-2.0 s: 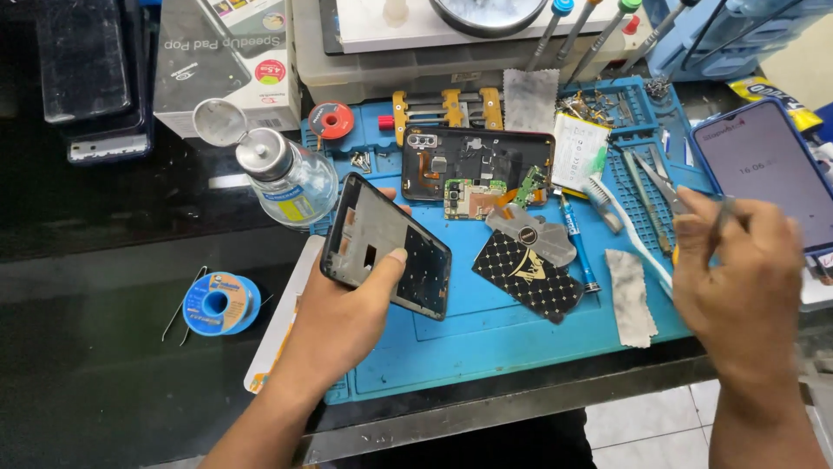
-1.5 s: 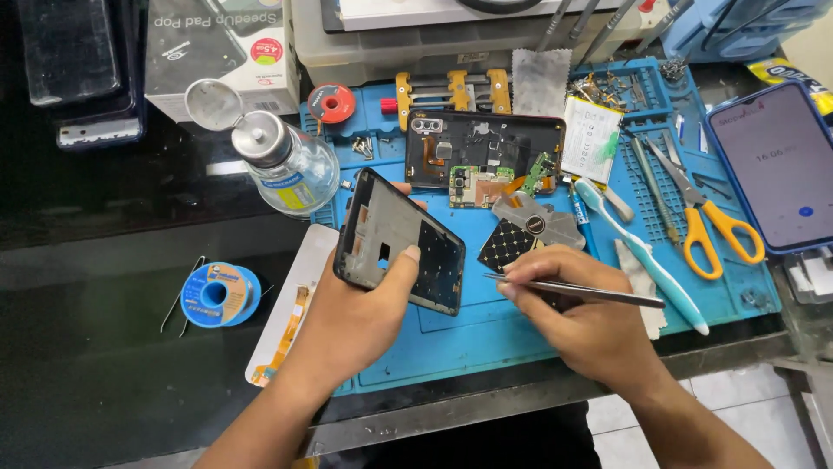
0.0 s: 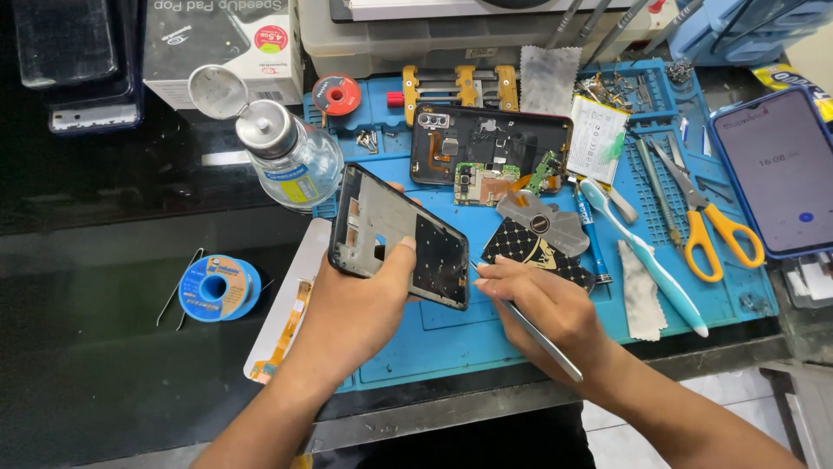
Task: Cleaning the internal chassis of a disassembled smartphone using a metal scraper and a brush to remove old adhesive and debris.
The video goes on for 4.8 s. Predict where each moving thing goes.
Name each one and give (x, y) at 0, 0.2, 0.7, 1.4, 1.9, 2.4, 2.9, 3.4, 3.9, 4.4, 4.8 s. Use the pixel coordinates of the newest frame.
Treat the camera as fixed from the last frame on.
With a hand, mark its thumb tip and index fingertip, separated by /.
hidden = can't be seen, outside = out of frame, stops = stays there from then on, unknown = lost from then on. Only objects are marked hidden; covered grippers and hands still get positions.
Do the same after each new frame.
metal tweezers (scraper tool): (527, 324) (526, 316) (541, 311) (541, 311) (525, 318) (528, 322) (526, 322) (530, 312) (534, 314) (526, 313) (524, 304)
left hand: (424, 231)/(384, 220) (410, 246)/(389, 195) (407, 241)/(426, 220) (402, 235)/(397, 235) (403, 245)/(403, 245) (417, 247)/(426, 203) (415, 242)/(419, 244) (409, 229)/(401, 219) (395, 221)/(386, 212) (399, 223)/(389, 212) (403, 228)/(393, 214)
right hand: (483, 287)/(478, 290) (486, 280)/(483, 285) (487, 284)/(490, 283) (488, 277)/(484, 278) (481, 277)/(474, 283) (479, 285)/(485, 286) (482, 278)/(476, 285) (483, 273)/(470, 272) (484, 281)/(478, 281) (486, 277)/(473, 276) (483, 268)/(470, 263)

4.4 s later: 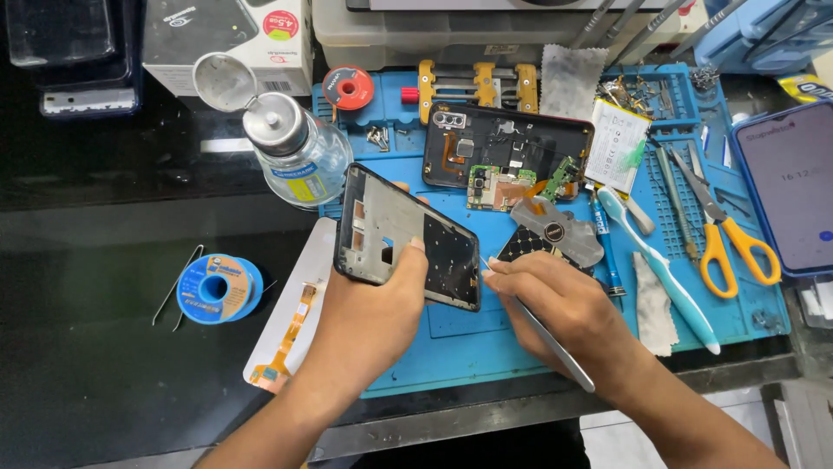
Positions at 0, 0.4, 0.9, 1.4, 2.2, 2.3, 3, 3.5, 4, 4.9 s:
black and grey phone chassis frame: (407, 237) (410, 241) (409, 241) (408, 243) (405, 239) (404, 238) (402, 230) (396, 233) (418, 267) (424, 291)
metal tweezers (scraper tool): (538, 326) (535, 316) (544, 322) (537, 315) (558, 300) (554, 301) (571, 271) (565, 272) (540, 310) (559, 313)
left hand: (410, 230)/(397, 215) (414, 235)/(401, 217) (411, 240)/(382, 213) (432, 239)/(407, 232) (417, 236)/(390, 222) (418, 238)/(389, 223) (420, 233)/(385, 210) (398, 229)/(389, 182) (435, 269)/(401, 223) (442, 294)/(427, 265)
right hand: (496, 286)/(483, 285) (492, 277)/(480, 271) (498, 289)/(483, 288) (494, 277)/(482, 280) (502, 268)/(495, 270) (500, 270)/(496, 273) (506, 251)/(500, 241) (500, 269)/(506, 263) (496, 285)/(489, 269) (512, 284)/(525, 285)

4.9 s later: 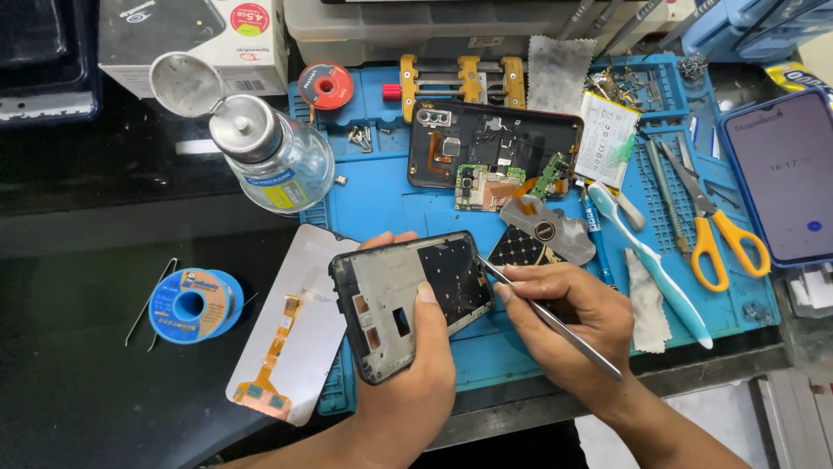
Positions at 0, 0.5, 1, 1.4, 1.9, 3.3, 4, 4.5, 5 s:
metal tweezers (scraper tool): (551, 319) (547, 320) (538, 315) (542, 311) (550, 316) (547, 302) (550, 287) (555, 299) (564, 300)
left hand: (430, 301)/(413, 272) (429, 301)/(418, 280) (427, 300)/(422, 284) (430, 295)/(416, 272) (428, 302)/(423, 287) (423, 294)/(388, 246) (420, 307)/(421, 283) (422, 301)/(420, 281) (434, 300)/(398, 264)
right hand: (502, 290)/(515, 291) (499, 290)/(515, 292) (493, 280)/(505, 286) (494, 277)/(506, 281) (498, 282)/(511, 284) (494, 274)/(505, 274) (493, 261)/(511, 273) (496, 268)/(512, 278) (500, 273)/(512, 278)

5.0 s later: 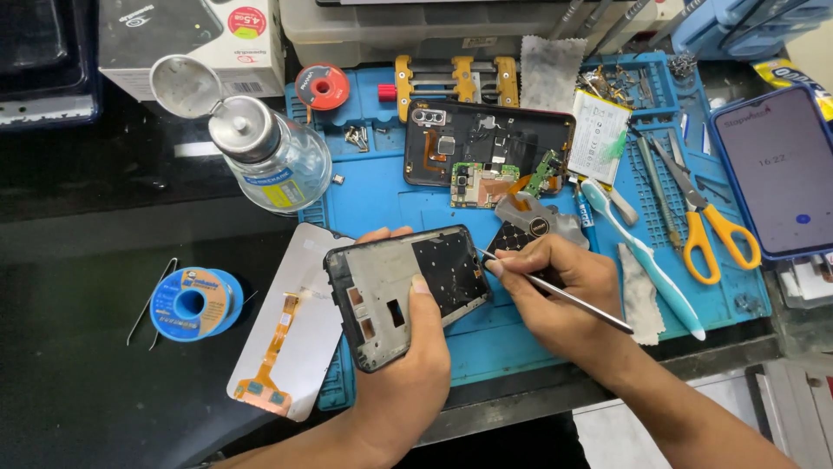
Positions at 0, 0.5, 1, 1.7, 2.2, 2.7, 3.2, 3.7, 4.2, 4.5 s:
black and grey phone chassis frame: (407, 290) (407, 291) (405, 291) (410, 292) (403, 283) (410, 300) (437, 320) (408, 281) (380, 260) (370, 253)
metal tweezers (scraper tool): (557, 292) (561, 296) (553, 299) (546, 281) (540, 275) (550, 288) (514, 296) (585, 306) (711, 316) (640, 336)
left hand: (430, 295)/(394, 259) (419, 300)/(413, 275) (427, 289)/(395, 250) (421, 297)/(415, 275) (408, 295)/(410, 274) (420, 303)/(408, 279) (451, 316)/(428, 265) (417, 278)/(387, 219) (393, 265)/(382, 195) (378, 255)/(327, 151)
right hand: (494, 266)/(506, 272) (500, 270)/(512, 275) (492, 277)/(505, 273) (486, 252)/(503, 260) (481, 260)/(498, 266) (512, 238)/(507, 214) (497, 235)/(498, 223) (558, 237)/(552, 255) (669, 230)/(628, 226) (543, 311)/(552, 296)

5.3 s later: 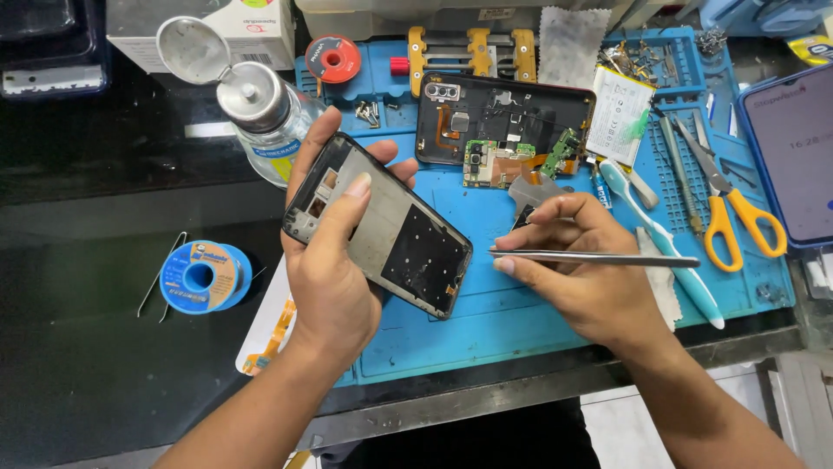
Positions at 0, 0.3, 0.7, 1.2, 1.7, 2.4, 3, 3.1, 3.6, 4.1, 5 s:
black and grey phone chassis frame: (379, 225) (377, 226) (376, 226) (374, 231) (375, 235) (375, 234) (375, 236) (375, 236) (393, 250) (409, 251) (408, 258)
metal tweezers (scraper tool): (594, 258) (593, 254) (573, 257) (568, 290) (562, 291) (559, 291) (553, 301) (553, 298) (579, 310) (590, 337) (579, 335)
left hand: (360, 183)/(336, 118) (359, 184)/(335, 117) (354, 179)/(332, 116) (332, 177)/(316, 133) (333, 181)/(318, 136) (335, 180)/(318, 137) (331, 189)/(318, 146) (330, 189)/(318, 146) (355, 189)/(351, 150) (385, 202)/(311, 131) (375, 213)/(353, 172)
right hand: (505, 267)/(536, 226) (512, 265)/(526, 265) (507, 268)/(517, 255) (502, 278)/(514, 280) (491, 279)/(511, 276) (491, 274)/(509, 273) (490, 272)/(516, 281) (487, 270)/(512, 279) (498, 292)/(515, 292) (518, 312)/(521, 300) (502, 304)/(501, 287)

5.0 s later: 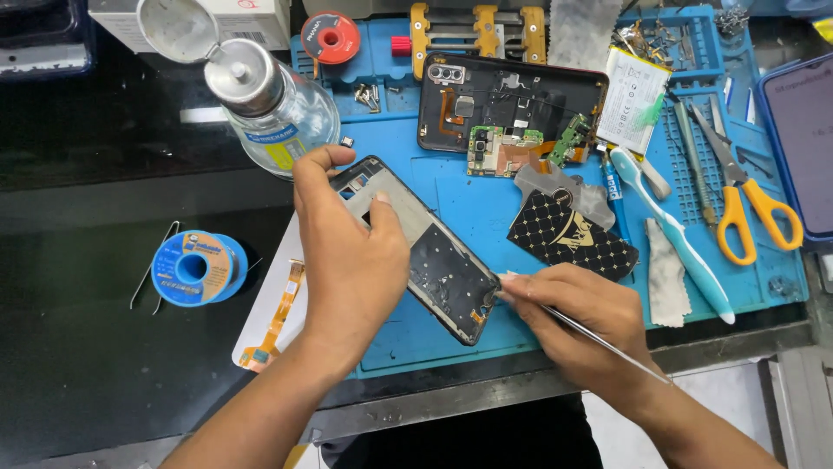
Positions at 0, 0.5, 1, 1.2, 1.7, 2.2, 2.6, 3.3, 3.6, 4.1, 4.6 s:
black and grey phone chassis frame: (407, 250) (413, 248) (415, 248) (416, 248) (414, 250) (416, 251) (423, 251) (455, 256) (449, 260) (446, 252) (443, 252)
metal tweezers (scraper tool): (586, 331) (609, 335) (605, 340) (604, 344) (585, 341) (599, 342) (601, 349) (620, 369) (619, 365) (614, 367) (610, 361)
left hand: (373, 202)/(350, 159) (382, 197)/(348, 146) (382, 197)/(349, 145) (383, 198)/(350, 146) (382, 201)/(354, 151) (382, 202)/(356, 148) (388, 200)/(363, 147) (443, 218)/(365, 156) (461, 263)/(347, 184) (459, 267)/(363, 198) (456, 265)/(361, 201)
right hand: (506, 298)/(504, 281) (523, 305)/(532, 297) (521, 305)/(539, 297) (522, 306)/(542, 302) (505, 303)/(526, 307) (518, 311)/(535, 312) (528, 319)/(534, 315) (544, 335)/(550, 332) (542, 333)/(546, 323) (534, 330)/(545, 325) (536, 324)/(549, 325)

